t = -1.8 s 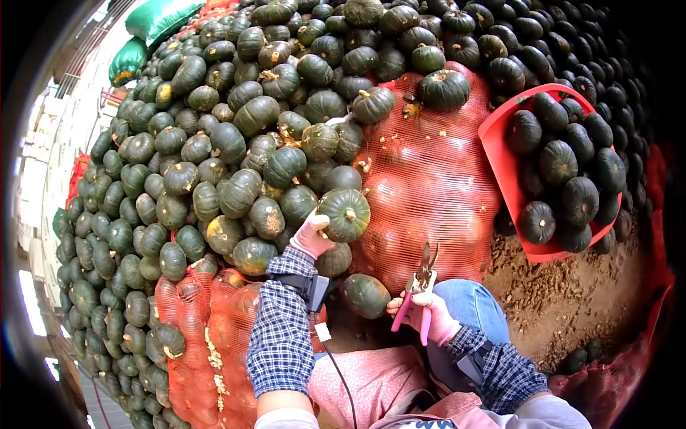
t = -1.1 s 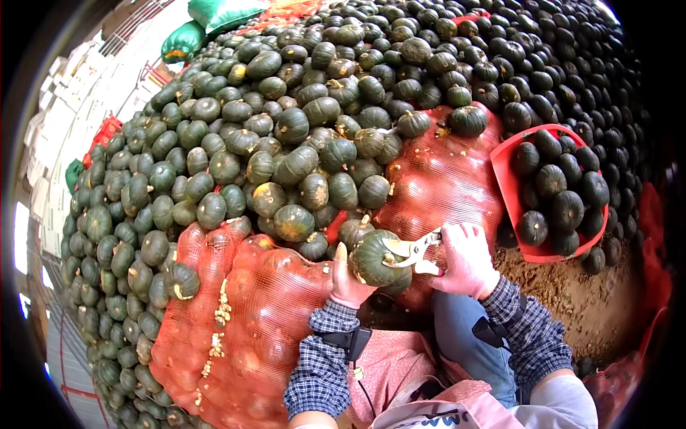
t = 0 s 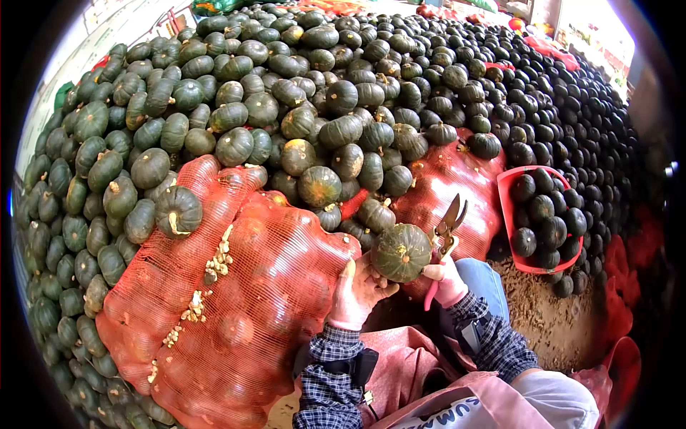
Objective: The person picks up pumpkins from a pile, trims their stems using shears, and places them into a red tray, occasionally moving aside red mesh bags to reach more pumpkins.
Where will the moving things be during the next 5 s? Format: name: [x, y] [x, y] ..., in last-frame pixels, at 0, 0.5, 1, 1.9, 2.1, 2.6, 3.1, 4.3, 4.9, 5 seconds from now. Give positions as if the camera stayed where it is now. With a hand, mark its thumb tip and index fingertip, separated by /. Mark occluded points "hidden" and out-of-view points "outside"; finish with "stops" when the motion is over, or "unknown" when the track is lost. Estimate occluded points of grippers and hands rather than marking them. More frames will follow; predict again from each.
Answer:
pink-handled pruning shears: [443, 242] [446, 242] [434, 254] [472, 243] [474, 241] [471, 240] [474, 240] [486, 236] [535, 223] [527, 206]
small olive-green pumpkin: [402, 252] [403, 253] [394, 265] [396, 202] [392, 204] [402, 199] [443, 212] [422, 214] [495, 234] [511, 223]
left hand: [345, 257]/[375, 249] [353, 258]/[376, 252] [390, 269]/[388, 253] [413, 207]/[413, 177] [416, 193]/[400, 182] [429, 184]/[406, 177] [464, 202]/[448, 188] [433, 216]/[439, 201] [517, 231]/[503, 224] [512, 238]/[492, 228]
right hand: [422, 266]/[413, 237] [428, 262]/[413, 240] [417, 272]/[411, 265] [470, 243]/[458, 242] [471, 241]/[459, 240] [468, 240]/[456, 240] [470, 240]/[457, 241] [472, 240]/[472, 234] [519, 226]/[530, 226] [521, 213]/[537, 211]

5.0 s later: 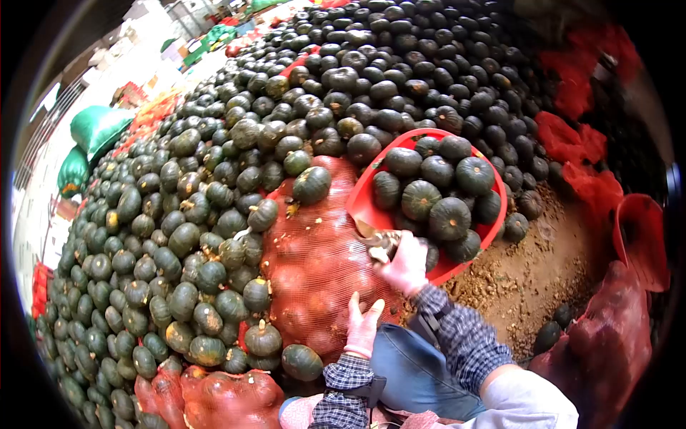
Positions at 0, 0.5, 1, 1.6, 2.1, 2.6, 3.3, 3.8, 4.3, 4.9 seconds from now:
pink-handled pruning shears: [381, 240] [351, 230] [333, 336] [332, 332] [328, 329] [330, 327] [327, 330] [335, 336] [330, 351] [308, 339]
small olive-green pumpkin: [389, 249] [374, 224] [380, 221] stops
ribbed gray-green pumpkin: [263, 339] [263, 339] [263, 339] [263, 339] [263, 339] [265, 331] [237, 365] [236, 370] [263, 364] [274, 335]
left hand: [380, 299]/[359, 289] [296, 359]/[285, 346] [240, 377]/[220, 371] [273, 355]/[245, 350] [252, 363]/[239, 348] [274, 350]/[271, 345] [230, 376]/[227, 352] [215, 379]/[220, 368] [250, 376]/[255, 369] [271, 356]/[285, 348]
right hand: [379, 255]/[398, 235] [362, 242]/[363, 219] [341, 329]/[325, 342] [336, 331]/[323, 340] [332, 330]/[320, 338] [333, 330]/[320, 337] [331, 335]/[316, 338] [329, 342]/[323, 346] [318, 358]/[324, 357] [300, 355]/[296, 348]

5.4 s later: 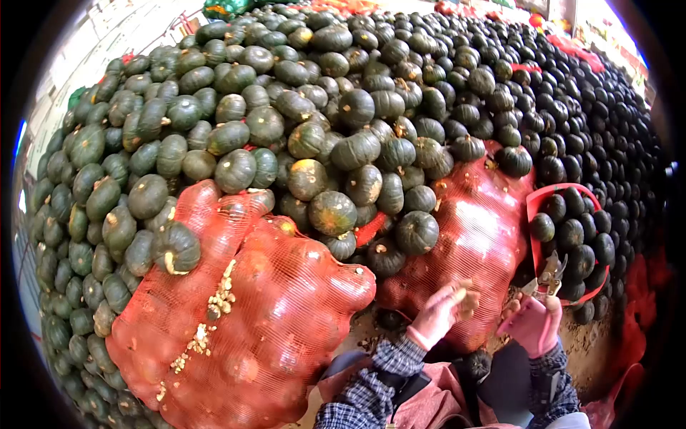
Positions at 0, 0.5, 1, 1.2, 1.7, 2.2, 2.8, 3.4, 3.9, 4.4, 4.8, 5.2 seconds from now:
pink-handled pruning shears: [541, 287] [525, 335] [566, 372] [615, 365] [625, 312] [594, 215] [556, 174] [541, 139] [528, 132] [523, 133] [532, 131] [515, 144]
smooth dark green pumpkin: hidden hidden hidden hidden hidden [461, 123] [455, 130] [474, 100] [503, 122] [504, 115] [512, 112] [493, 121]
left hand: [457, 288]/[468, 282] [480, 300]/[491, 296] [511, 354]/[504, 357] [498, 309]/[480, 315] [458, 250]/[443, 259] [463, 128]/[450, 112] [468, 138]/[446, 121] [462, 83]/[478, 104] [489, 105]/[503, 122] [491, 103]/[506, 114] [508, 83]/[502, 99] [490, 110]/[487, 121]
right hand: [551, 296]/[522, 297] [520, 334]/[509, 342] [561, 380]/[549, 381] [616, 362]/[602, 375] [614, 318]/[615, 323] [587, 221]/[590, 223] [548, 177]/[550, 176] [530, 144]/[543, 137] [530, 144]/[539, 131] [531, 142]/[533, 131] [532, 133]/[521, 130] [515, 144]/[520, 156]

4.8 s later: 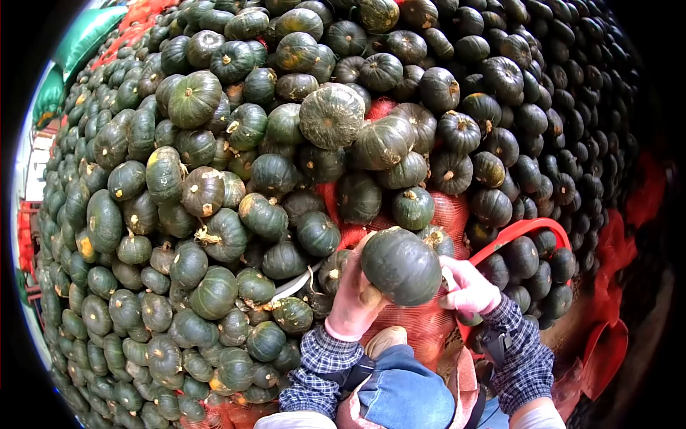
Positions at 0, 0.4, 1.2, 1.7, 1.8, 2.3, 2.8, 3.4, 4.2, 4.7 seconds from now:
pink-handled pruning shears: [447, 279] [415, 283] [508, 304] [489, 321] [479, 330] [466, 355] [464, 348] [459, 350] [478, 310] [570, 259]
smooth dark green pumpkin: [401, 267] [366, 281] [467, 313] [446, 331] [437, 339] [421, 353] [418, 354] [416, 351] [452, 308] [566, 257]
left hand: [374, 286]/[376, 233] [353, 284]/[358, 256] [466, 338]/[471, 285] [442, 342]/[468, 304] [430, 350]/[459, 311] [413, 377]/[435, 329] [410, 376]/[439, 331] [410, 375]/[429, 331] [454, 313]/[454, 287] [487, 329]/[491, 296]
right hand: [442, 300]/[425, 276] [409, 313]/[424, 308] [483, 336]/[491, 288] [493, 362]/[515, 303] [487, 370]/[510, 313] [486, 373]/[499, 335] [478, 390]/[497, 335] [476, 368]/[491, 335] [464, 328]/[470, 295] [563, 265]/[580, 254]

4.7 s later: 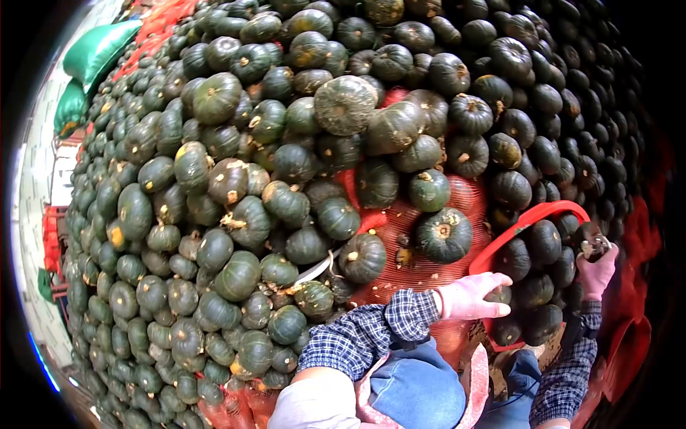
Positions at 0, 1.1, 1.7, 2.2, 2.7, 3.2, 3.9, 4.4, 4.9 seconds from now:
pink-handled pruning shears: [593, 242] [466, 263] [478, 288] [586, 304] [566, 298] [554, 305] [512, 307] [477, 275] [471, 263]
dark green pumpkin: [338, 218] [400, 246] [476, 270] [568, 295] hidden hidden hidden hidden hidden
ribbed dark green pumpkin: [324, 195] [324, 195] [324, 195] [324, 195] [324, 195] [325, 193] [349, 221] [418, 263] [426, 267]
left hand: [503, 311]/[508, 279] [357, 218]/[393, 207] [463, 274]/[456, 254] [470, 317]/[476, 292] [350, 234]/[342, 214] [336, 184]/[334, 179] [351, 224]/[345, 188] [381, 225]/[430, 212] [402, 235]/[444, 232]
right hand: [585, 249]/[602, 237] [464, 286]/[482, 256] [475, 290]/[507, 260] [570, 306]/[577, 302] [559, 306]/[567, 284] [547, 316]/[547, 291] [492, 330]/[516, 293] [474, 300]/[500, 264] [488, 273]/[500, 257]

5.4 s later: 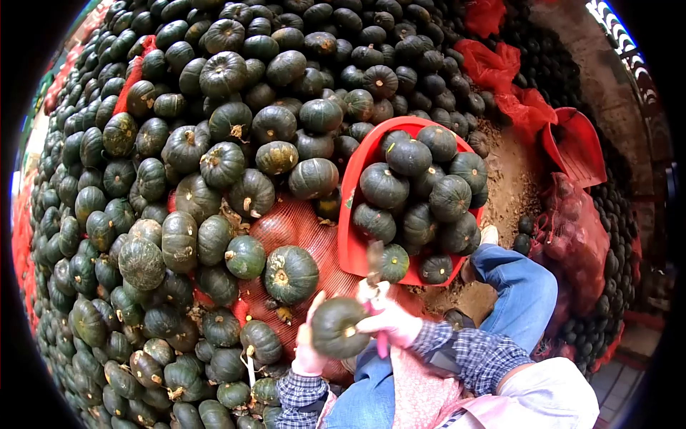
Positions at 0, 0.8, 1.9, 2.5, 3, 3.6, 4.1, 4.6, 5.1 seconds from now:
pink-handled pruning shears: [374, 284] [428, 230] [291, 285] [319, 275] [468, 272] [448, 260] [450, 256] [434, 247] [360, 264]
ribbed dark green pumpkin: [340, 327] [403, 222] [404, 223] [404, 223] [404, 223] [404, 223] [404, 223] [404, 223] hidden
blue-green pumpkin: [163, 324] [158, 321] [270, 329] [298, 321] [443, 280] [424, 264] [424, 264] hidden hidden
round dark green pumpkin: [171, 288] [171, 288] [171, 288] [171, 288] [171, 288] [171, 288] [171, 288] [169, 282] [201, 329]
left hand: [304, 322]/[323, 290] [164, 307]/[144, 334] [229, 327]/[242, 302] [259, 319]/[239, 300] [180, 275]/[156, 288] [187, 296]/[166, 302] [211, 320]/[186, 316] [183, 273]/[149, 291] [175, 351]/[192, 306]
right hand: [358, 326]/[353, 306] [414, 245]/[422, 217] [283, 330]/[283, 297] [314, 326]/[296, 287] [445, 290]/[465, 266] [431, 271]/[451, 246] [423, 281]/[438, 237] [415, 280]/[417, 238] [362, 295]/[342, 260]

